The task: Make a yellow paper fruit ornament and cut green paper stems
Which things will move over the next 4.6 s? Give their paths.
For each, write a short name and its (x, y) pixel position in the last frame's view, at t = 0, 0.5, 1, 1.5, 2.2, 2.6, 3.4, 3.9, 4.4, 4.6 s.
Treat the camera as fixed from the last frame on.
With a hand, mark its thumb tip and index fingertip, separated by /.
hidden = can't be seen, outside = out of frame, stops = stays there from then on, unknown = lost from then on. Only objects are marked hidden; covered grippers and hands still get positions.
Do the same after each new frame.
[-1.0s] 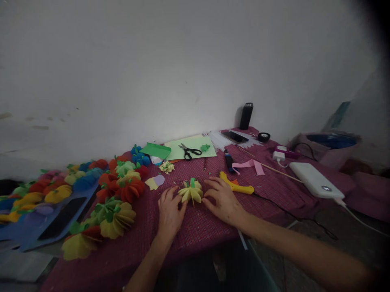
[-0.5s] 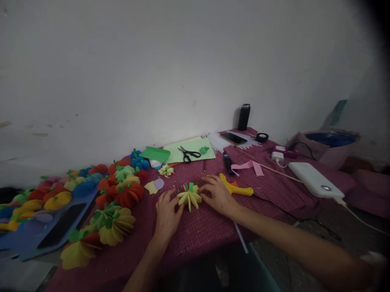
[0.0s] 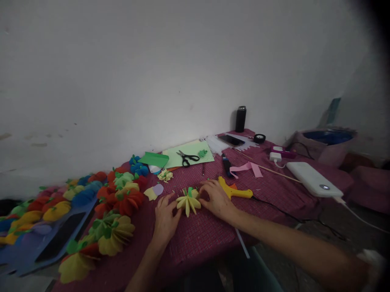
left hand: (179, 207)/(182, 205) (178, 205)/(182, 202) (181, 206)/(183, 204) (181, 208)/(184, 205) (181, 207)/(185, 205) (182, 207)/(184, 208) (187, 209)/(187, 211) (185, 209)/(185, 210) (182, 206)/(185, 204) (180, 206)/(182, 202)
right hand: (200, 199)/(199, 195) (196, 201)/(196, 202) (198, 211)/(197, 212) (200, 202)/(195, 195) (201, 202)/(198, 200) (202, 203)/(198, 197) (199, 209)/(186, 192) (199, 205)/(194, 198) (199, 206)/(192, 197) (198, 206)/(189, 194)

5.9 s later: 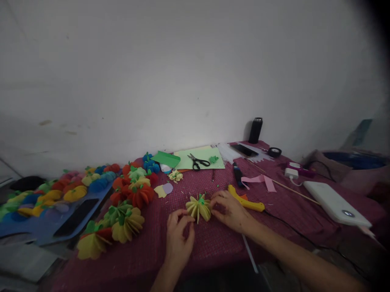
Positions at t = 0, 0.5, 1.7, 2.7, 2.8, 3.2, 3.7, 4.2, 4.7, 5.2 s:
yellow paper fruit ornament: (199, 208) (200, 207) (200, 204) (165, 203) (163, 203) (161, 210) (160, 211) (160, 211) (161, 210) (164, 211)
left hand: (190, 224)/(195, 221) (201, 225)/(205, 218) (198, 217)/(200, 217) (161, 215)/(164, 215) (159, 215)/(161, 214) (162, 223)/(162, 223) (152, 232)/(151, 222) (155, 226)/(151, 212) (155, 221)/(155, 211) (158, 216)/(163, 210)
right hand: (214, 211)/(212, 209) (214, 214)/(208, 212) (211, 209)/(208, 210) (178, 208)/(175, 210) (175, 207)/(172, 209) (173, 211)/(171, 213) (179, 209)/(173, 209) (177, 201)/(167, 201) (174, 199)/(167, 201) (172, 203)/(169, 203)

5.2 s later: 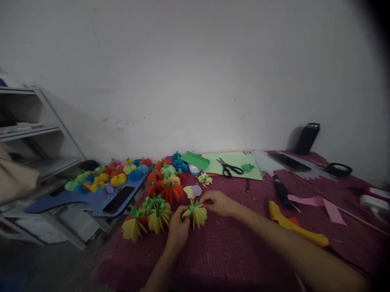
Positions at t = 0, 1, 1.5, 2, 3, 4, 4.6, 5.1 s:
yellow paper fruit ornament: (195, 213) (193, 213) (194, 213) (193, 212) (189, 208) stops
left hand: (189, 216)/(193, 212) (183, 229)/(178, 213) (187, 223)/(184, 210) (188, 216)/(187, 205) (181, 203)/(184, 203) (174, 210)/(178, 212) (173, 209)/(176, 209) (170, 205)/(176, 204)
right hand: (203, 206)/(200, 206) (202, 205)/(199, 201) (202, 207)/(198, 208) (203, 207)/(200, 208) (198, 206)/(194, 207) (198, 208)/(194, 210) (199, 211)/(194, 210) (203, 204)/(193, 198)

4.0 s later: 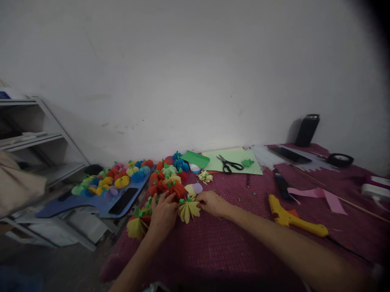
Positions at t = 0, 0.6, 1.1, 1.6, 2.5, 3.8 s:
left hand: (176, 208)/(179, 210) (174, 208)/(177, 208) (171, 204)/(178, 202) (171, 203)/(180, 202) (169, 211)/(175, 203) (187, 219)/(185, 226)
right hand: (199, 205)/(195, 208) (199, 208)/(195, 208) (204, 201)/(194, 196) (200, 203)/(190, 199) (207, 199)/(196, 193) (199, 203)/(194, 204)

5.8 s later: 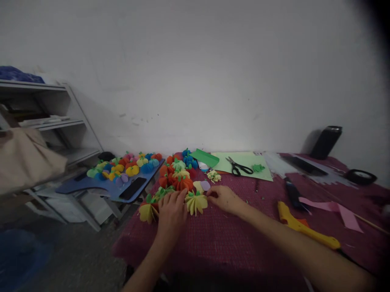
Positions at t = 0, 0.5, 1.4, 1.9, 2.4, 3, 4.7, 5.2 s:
left hand: (183, 204)/(187, 191) (192, 195)/(195, 193) (187, 184)/(187, 176) (193, 245)/(200, 237) (221, 254)/(230, 244) (220, 229)/(223, 221) (248, 198)/(255, 193) (245, 198)/(251, 197)
right hand: (211, 198)/(206, 199) (206, 198)/(197, 198) (209, 199)/(201, 197) (263, 230)/(250, 223) (302, 262)/(289, 246) (298, 261)/(286, 255) unknown

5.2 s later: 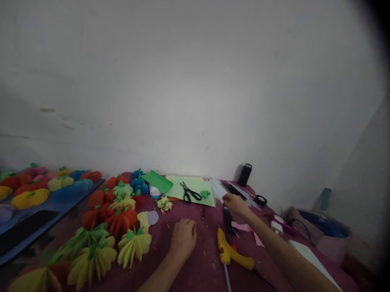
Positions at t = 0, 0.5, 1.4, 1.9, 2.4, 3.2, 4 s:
black scissors: (188, 191) (188, 191) (187, 192) (189, 191) (201, 183) (196, 207) hidden
left hand: (192, 230)/(197, 228) (194, 229)/(196, 232) (196, 235)/(198, 237) (195, 234)/(197, 236) (195, 234)/(196, 237) (208, 249)/(205, 252) (209, 237)/(206, 243)
right hand: (224, 200)/(222, 201) (227, 188)/(226, 184) (191, 198)/(192, 195) (192, 194)/(194, 192) (202, 188)/(203, 186) (206, 217)/(199, 209) (175, 217)/(171, 216)

